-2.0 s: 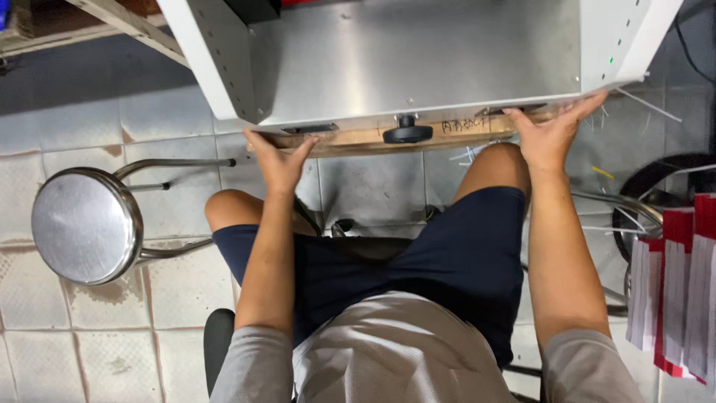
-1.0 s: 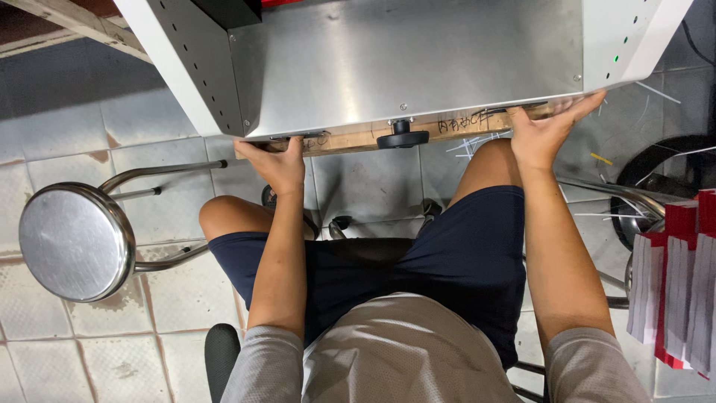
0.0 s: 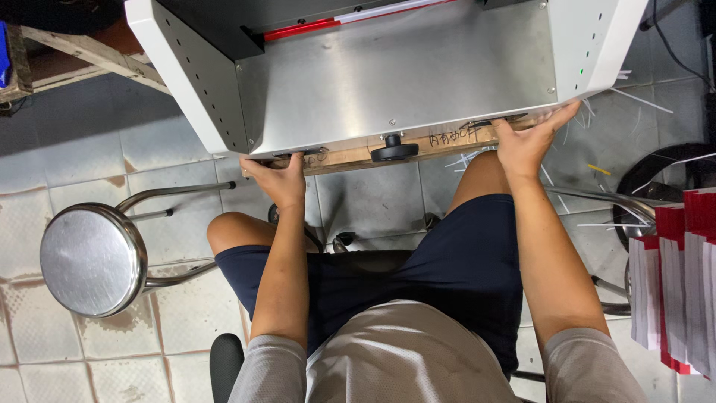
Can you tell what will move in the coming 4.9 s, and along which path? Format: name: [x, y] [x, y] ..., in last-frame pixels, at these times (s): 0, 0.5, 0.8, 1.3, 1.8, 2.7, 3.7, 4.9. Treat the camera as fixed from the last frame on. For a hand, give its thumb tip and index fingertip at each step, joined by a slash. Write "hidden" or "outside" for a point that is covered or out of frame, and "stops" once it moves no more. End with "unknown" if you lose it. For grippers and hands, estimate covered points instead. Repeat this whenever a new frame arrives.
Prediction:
bunch of white paper trimmings: hidden [402, 24] [402, 24] [402, 24] [402, 24] [402, 24] [413, 26] [451, 96]
left hand: [298, 150]/[249, 146] [298, 151]/[248, 147] [299, 151]/[249, 148] [303, 153]/[254, 148] [302, 157]/[259, 152] [300, 161]/[255, 148] [431, 63]/[420, 24] [490, 128]/[501, 99]
right hand: [498, 120]/[578, 103] [496, 120]/[576, 101] [494, 118]/[573, 98] [488, 122]/[571, 95] [488, 125]/[564, 90] [493, 128]/[562, 89] [468, 12]/[472, 26] [491, 122]/[503, 103]

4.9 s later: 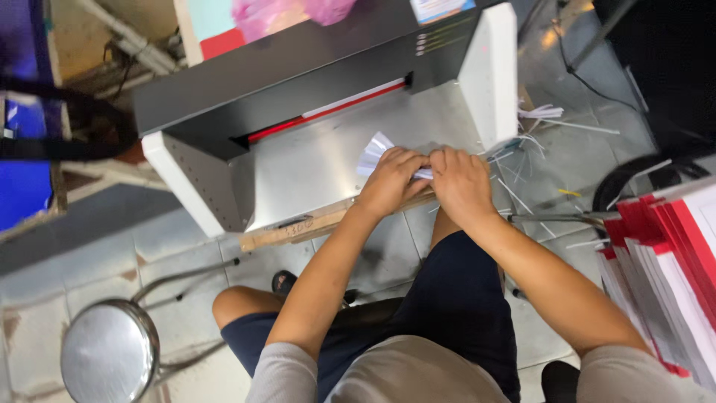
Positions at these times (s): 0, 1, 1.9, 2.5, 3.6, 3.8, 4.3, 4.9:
white booklet with red spine: [354, 98] [354, 98] [333, 98] [317, 116] [210, 369] [82, 375] [108, 365] [108, 365]
white booklet with red spine: [699, 229] [699, 229] hidden hidden hidden hidden hidden outside
bunch of white paper trimmings: [394, 162] [504, 96] hidden hidden hidden hidden hidden hidden
left hand: [428, 183]/[430, 160] [292, 169]/[277, 152] [293, 124]/[275, 132] [290, 157]/[277, 135] outside outside outside [520, 316]/[523, 286]
right hand: [431, 176]/[436, 161] [531, 98]/[536, 96] [370, 106]/[388, 82] [367, 143]/[368, 125] [333, 327]/[325, 298] [192, 327]/[180, 312] [176, 333]/[170, 314] outside

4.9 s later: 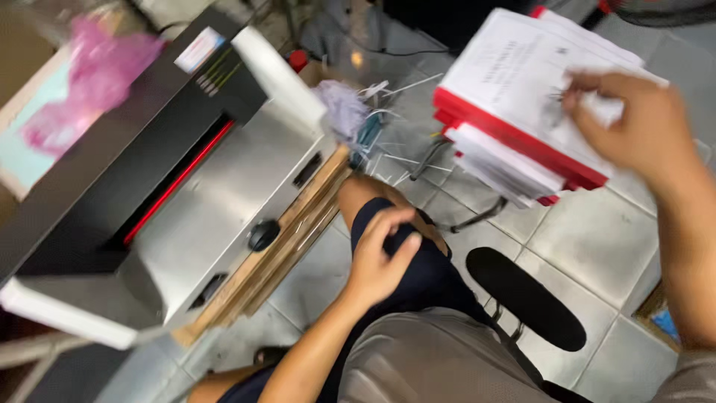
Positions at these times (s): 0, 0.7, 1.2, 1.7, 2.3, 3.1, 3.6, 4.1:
white booklet with red spine: [543, 92] [570, 133] [331, 221] [263, 220] [246, 192] [254, 148] [250, 138] [246, 135]
left hand: [412, 239]/[404, 215] [474, 104]/[459, 104] [306, 291]/[275, 263] [290, 252]/[262, 258] [278, 249]/[231, 254] [239, 187]/[220, 188] [218, 156]/[206, 176] [206, 151]/[207, 175]
right hand: [565, 118]/[570, 92] [633, 147]/[640, 148] [366, 157]/[361, 141] [305, 185]/[311, 170] [281, 163]/[282, 166] [292, 132]/[297, 120] [268, 107]/[292, 105] [264, 95]/[291, 103]

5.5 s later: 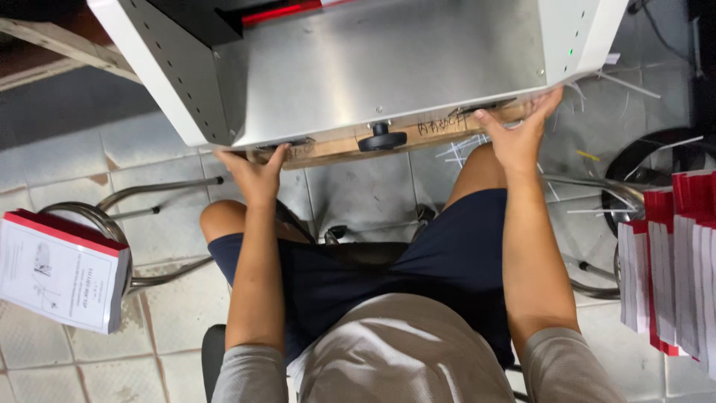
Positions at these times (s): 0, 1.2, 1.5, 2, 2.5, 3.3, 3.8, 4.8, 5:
left hand: [286, 144]/[226, 133] [279, 143]/[227, 136] [279, 142]/[226, 136] [281, 143]/[234, 140] [282, 144]/[235, 139] [287, 150]/[240, 140] [285, 152]/[240, 142] [282, 156]/[234, 149] [277, 186]/[228, 184]
right hand: [481, 112]/[558, 82] [485, 104]/[559, 84] [482, 105]/[552, 79] [484, 102]/[553, 77] [481, 102]/[553, 77] [484, 114]/[546, 76] [485, 115]/[544, 77] [496, 120]/[547, 84] [532, 127]/[567, 109]

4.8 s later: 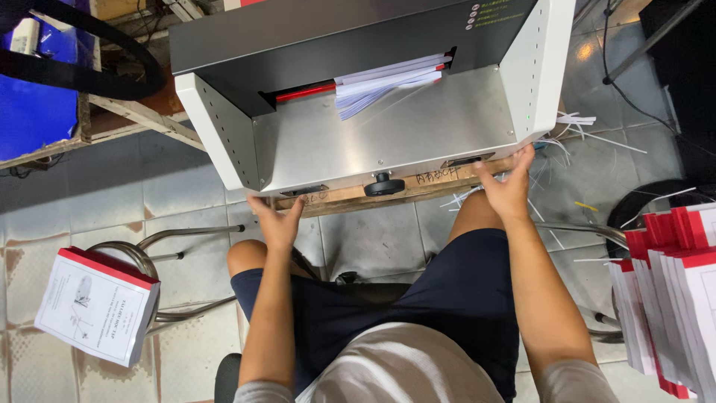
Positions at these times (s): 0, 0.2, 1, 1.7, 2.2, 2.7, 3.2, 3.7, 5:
white booklet with red spine: [386, 65] [386, 65] [386, 65] [386, 65] [386, 65] [386, 65] [386, 65] [386, 65] [371, 71]
bunch of white paper trimmings: [387, 85] [387, 85] [381, 79] [391, 97] [418, 117] [481, 151] [632, 92] [559, 85] hidden
left hand: [298, 198]/[259, 191] [293, 222]/[253, 219] [386, 121]/[372, 91] [378, 125]/[364, 87] [368, 105]/[355, 81] [360, 103]/[352, 81] [365, 96]/[357, 76] [348, 92]/[332, 74] [343, 111]/[335, 89]
right hand: [483, 166]/[522, 136] [509, 170]/[535, 155] [410, 91]/[444, 61] [424, 120]/[431, 101] [425, 162]/[444, 120] [506, 156]/[504, 136] [571, 84]/[595, 75] [633, 94]/[636, 88] [415, 93]/[415, 77]

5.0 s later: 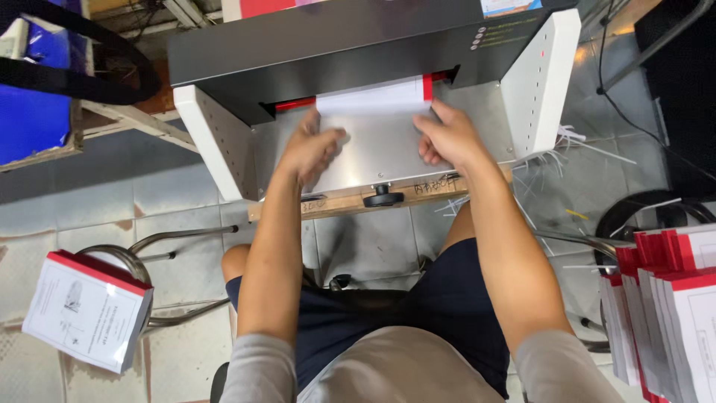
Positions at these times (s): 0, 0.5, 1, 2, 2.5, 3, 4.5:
white booklet with red spine: [374, 95] [397, 167] [316, 316] outside [77, 335] stops
white booklet with red spine: [696, 330] [696, 330] [696, 330] [696, 330] [696, 330] outside [441, 173]
left hand: [344, 134]/[336, 110] [336, 216]/[329, 201] [291, 390]/[282, 378] [43, 380]/[28, 385] [454, 311]/[466, 284] [698, 336]/[661, 315] [363, 118]/[353, 118]
right hand: [418, 120]/[417, 102] [451, 206]/[450, 192] [425, 281]/[425, 252] [83, 296]/[83, 262] [568, 344]/[575, 316] outside [509, 185]/[509, 175]

